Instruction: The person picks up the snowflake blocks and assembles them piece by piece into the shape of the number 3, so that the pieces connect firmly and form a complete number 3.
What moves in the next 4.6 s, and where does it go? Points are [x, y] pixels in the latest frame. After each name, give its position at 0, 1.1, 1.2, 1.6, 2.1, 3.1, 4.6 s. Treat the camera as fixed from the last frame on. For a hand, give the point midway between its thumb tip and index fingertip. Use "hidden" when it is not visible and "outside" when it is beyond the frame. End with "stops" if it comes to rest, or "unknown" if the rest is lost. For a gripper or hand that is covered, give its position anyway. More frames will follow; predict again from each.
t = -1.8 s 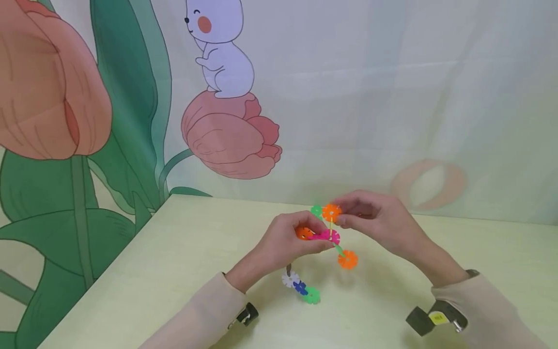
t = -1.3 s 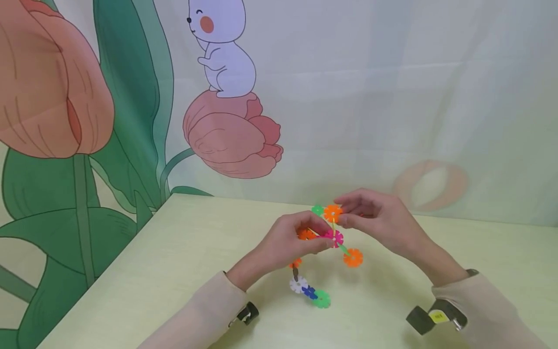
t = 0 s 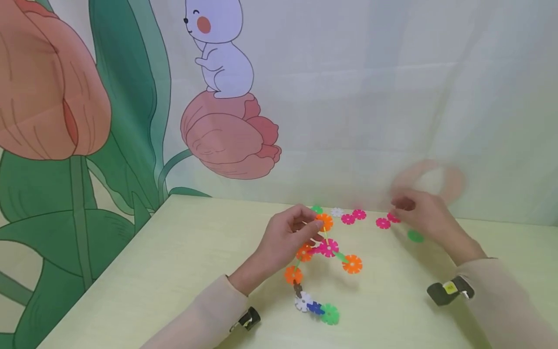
multicolored snowflake block assembly: [317, 254] [318, 254] [318, 254] [322, 259] stops
green snowflake block: [416, 236] [411, 232] [409, 230] [359, 210] [341, 218] [340, 226] [337, 219]
left hand: [319, 222] [318, 223] [318, 223] [322, 227] [324, 228] [327, 230] [323, 227]
right hand: [382, 206] [401, 231] [397, 227] [355, 208] [338, 216] [336, 221] [334, 215]

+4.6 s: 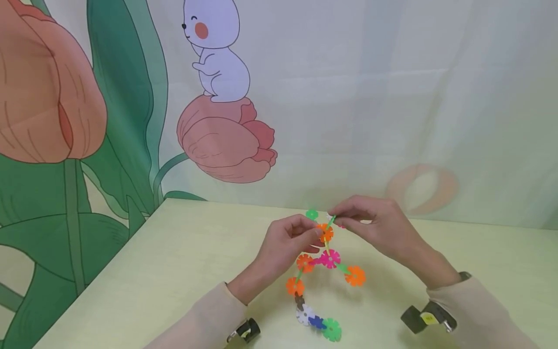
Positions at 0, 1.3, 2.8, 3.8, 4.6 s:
multicolored snowflake block assembly: [319, 263] [305, 268] [304, 265] [303, 263] [301, 260]
green snowflake block: [332, 220] [337, 235] [334, 233] [333, 232] [329, 233]
pink snowflake block: hidden [376, 227] [346, 221] [345, 224] [340, 225]
right hand: [329, 218] [369, 224] [345, 217] [343, 219] [339, 221]

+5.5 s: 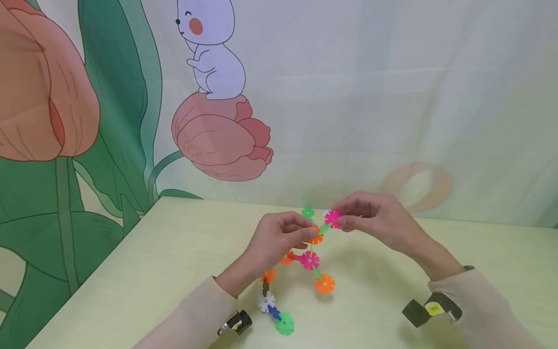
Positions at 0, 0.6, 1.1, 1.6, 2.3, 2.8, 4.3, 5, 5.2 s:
multicolored snowflake block assembly: [302, 261] [301, 269] [297, 271] [307, 270] [307, 271] [310, 273] [314, 278] stops
green snowflake block: [324, 229] [317, 234] [304, 233] [303, 232] [303, 234] [307, 234] [310, 237] [311, 240] [307, 241]
pink snowflake block: [333, 219] [325, 224] [310, 222] [304, 220] [306, 222] [309, 223] [315, 225] [314, 226] [311, 228]
green snowflake block: hidden hidden hidden hidden [305, 210] [320, 217] [325, 218] [323, 216] [319, 217]
left hand: [314, 227] [316, 224] [304, 220] [299, 219] [299, 220] [304, 221] [310, 222] stops
right hand: [331, 215] [325, 221] [326, 212] [307, 216] [306, 218] [316, 218] [324, 215] [320, 213] [317, 216]

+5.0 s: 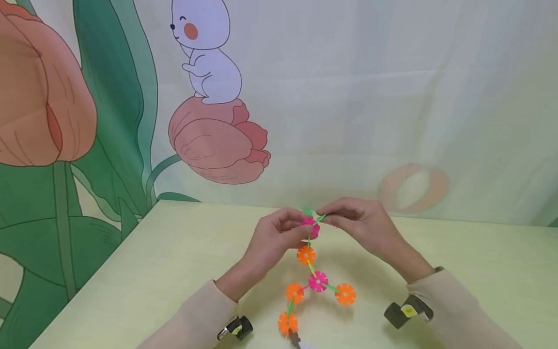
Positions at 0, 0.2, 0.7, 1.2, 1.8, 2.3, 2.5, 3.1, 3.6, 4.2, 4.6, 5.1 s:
multicolored snowflake block assembly: [314, 281] [310, 283] [306, 282] [303, 280] [303, 279] [304, 282] [304, 282] [306, 284] stops
green snowflake block: [309, 242] [305, 244] [299, 243] [297, 243] [296, 241] [298, 245] stops
pink snowflake block: [311, 229] [308, 230] [301, 228] [298, 227] [298, 226] [301, 228] [300, 229] [302, 229] [303, 230] stops
green snowflake block: [320, 218] [316, 220] [310, 218] [309, 218] [309, 217] [311, 220] [311, 220] [312, 221] [313, 220] [311, 221] stops
green snowflake block: [307, 211] [307, 211] [307, 211] hidden hidden hidden [313, 211] [322, 210] [323, 210] [320, 212] stops
right hand: [318, 216] [314, 218] [313, 205] [309, 218] [307, 218] [313, 221] [315, 210] [322, 206] [323, 206] [320, 208] [319, 210] [319, 213]

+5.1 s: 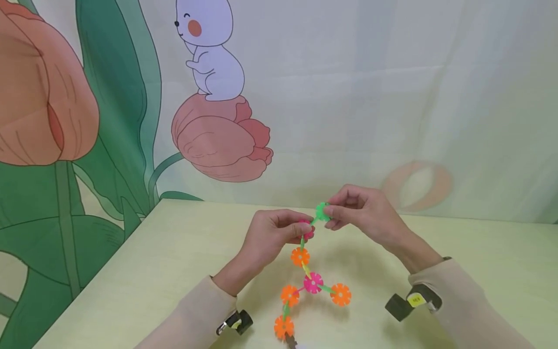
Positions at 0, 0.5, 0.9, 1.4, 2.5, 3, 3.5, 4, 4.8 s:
multicolored snowflake block assembly: [310, 283] [312, 283] [310, 295] [315, 292] [318, 291] [319, 290] [321, 290] [319, 292] [321, 296]
green snowflake block: [303, 243] [306, 243] [296, 258] [299, 256] [301, 256] [302, 255] [303, 256] [300, 258] [301, 263]
pink snowflake block: [307, 230] [310, 231] [294, 244] [296, 241] [297, 241] [298, 240] [299, 242] [296, 244] [296, 249]
green snowflake block: [315, 221] [314, 219] [302, 232] [302, 228] [303, 229] [303, 228] [304, 229] [300, 234] [302, 237]
green snowflake block: [323, 211] [320, 208] [309, 221] [308, 218] [309, 218] [309, 217] [309, 217] [304, 218] [305, 222]
pink snowflake block: [342, 223] [342, 223] [341, 221] [340, 219] [327, 207] [325, 208] [321, 210] [318, 212] [320, 215]
right hand: [323, 209] [319, 203] [314, 208] [336, 215] [326, 207] [322, 209] [318, 210] [315, 211] [344, 215]

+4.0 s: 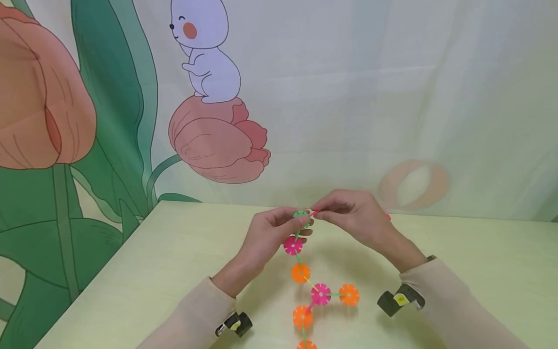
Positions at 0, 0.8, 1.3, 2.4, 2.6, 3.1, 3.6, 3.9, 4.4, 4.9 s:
green snowflake block: [297, 259] [299, 264] [298, 264] [296, 263] [296, 262] [298, 264] [299, 271] [294, 274] stops
pink snowflake block: [293, 245] [293, 250] [293, 250] [291, 248] [291, 248] [292, 251] [292, 258] [287, 261] stops
green snowflake block: [297, 235] [299, 238] [298, 238] [295, 236] [295, 236] [296, 238] [295, 244] [290, 247] stops
green snowflake block: [301, 219] [302, 223] [302, 224] [299, 221] [298, 221] [299, 223] [297, 234] [293, 236] stops
pink snowflake block: hidden [346, 214] [353, 222] [325, 206] [324, 206] [320, 209] [314, 212] [312, 215] stops
right hand: [312, 212] [342, 216] [347, 219] [324, 201] [324, 201] [319, 205] [312, 207] [314, 206] [326, 211] [326, 220]

